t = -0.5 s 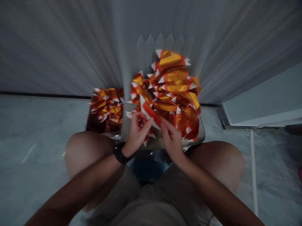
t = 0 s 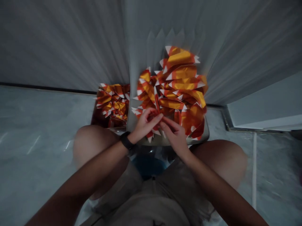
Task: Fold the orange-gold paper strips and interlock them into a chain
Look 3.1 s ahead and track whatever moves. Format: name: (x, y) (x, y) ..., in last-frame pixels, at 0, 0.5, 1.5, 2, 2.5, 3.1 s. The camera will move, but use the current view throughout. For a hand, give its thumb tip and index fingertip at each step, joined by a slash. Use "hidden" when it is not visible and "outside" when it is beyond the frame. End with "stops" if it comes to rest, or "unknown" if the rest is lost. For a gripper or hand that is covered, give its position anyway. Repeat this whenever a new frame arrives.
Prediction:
orange-gold folded paper piece: (158, 107) (159, 113) (162, 117) (162, 120) (166, 118) (164, 116)
left hand: (162, 114)/(158, 115) (162, 115)/(160, 115) (159, 116)/(155, 120) (159, 115)/(155, 119) (161, 115)/(156, 121) (160, 118)/(157, 123)
right hand: (161, 123)/(160, 115) (167, 121)/(162, 116) (170, 116)/(166, 117) (168, 116)/(165, 119) (173, 111)/(170, 119) (169, 119)/(170, 127)

